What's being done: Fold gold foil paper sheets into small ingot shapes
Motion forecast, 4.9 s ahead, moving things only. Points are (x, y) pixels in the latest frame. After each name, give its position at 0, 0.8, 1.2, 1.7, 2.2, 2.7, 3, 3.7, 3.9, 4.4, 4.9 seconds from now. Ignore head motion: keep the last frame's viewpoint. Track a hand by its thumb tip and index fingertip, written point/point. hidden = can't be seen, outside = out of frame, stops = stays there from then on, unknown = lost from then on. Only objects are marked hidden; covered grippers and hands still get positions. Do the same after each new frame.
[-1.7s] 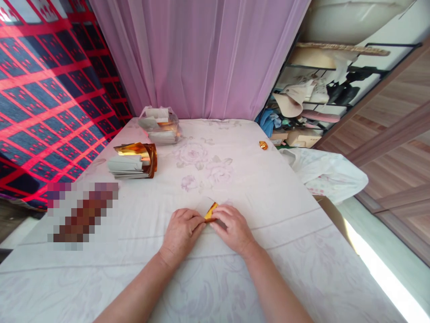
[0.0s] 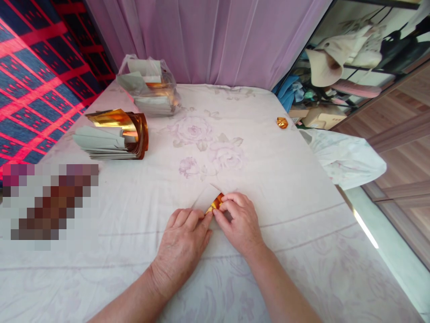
left hand: (208, 227)/(214, 214) (208, 229)/(211, 213) (209, 229)/(212, 214) (208, 229)/(212, 214) (207, 230)/(212, 214) (208, 229)/(212, 214) (209, 228)/(212, 215) (210, 229)/(212, 216) (209, 228)/(211, 216) (207, 228)/(213, 216) (200, 226)/(205, 223)

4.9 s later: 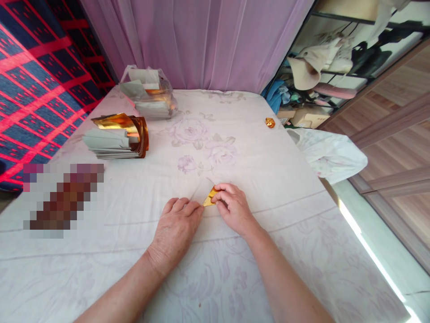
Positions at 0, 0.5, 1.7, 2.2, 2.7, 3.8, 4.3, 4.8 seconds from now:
gold foil paper sheet: (209, 197) (209, 196) (201, 197) (203, 199) (202, 199) (196, 201) stops
left hand: (198, 215)/(203, 212) (199, 214)/(201, 211) (196, 209)/(198, 197) (197, 207)/(195, 196) (195, 202)/(194, 196) (193, 205)/(194, 199) stops
right hand: (220, 201)/(212, 202) (219, 201)/(212, 202) (208, 212)/(200, 206) (214, 206)/(206, 201) (210, 207)/(203, 201) (204, 201)/(205, 204) stops

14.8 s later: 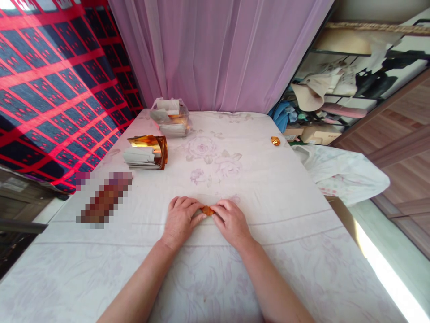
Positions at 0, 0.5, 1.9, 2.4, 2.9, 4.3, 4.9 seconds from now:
right hand: (214, 214)/(208, 210) (217, 211)/(212, 210) (218, 210)/(217, 214) (216, 209)/(218, 215) (216, 208)/(220, 214) (219, 210)/(210, 206) (227, 217)/(217, 213)

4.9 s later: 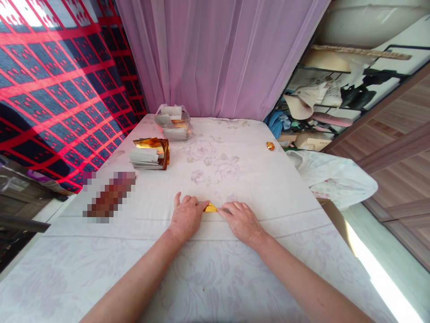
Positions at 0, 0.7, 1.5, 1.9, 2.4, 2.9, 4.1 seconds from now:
left hand: (200, 209)/(208, 203) (199, 209)/(209, 203) (195, 208)/(196, 207) (197, 208)/(203, 207) stops
right hand: (225, 214)/(216, 211) (213, 206)/(211, 207) (207, 203)/(210, 203) (210, 199)/(210, 200) (217, 209)/(214, 209) (220, 209)/(215, 207) (221, 209)/(215, 208)

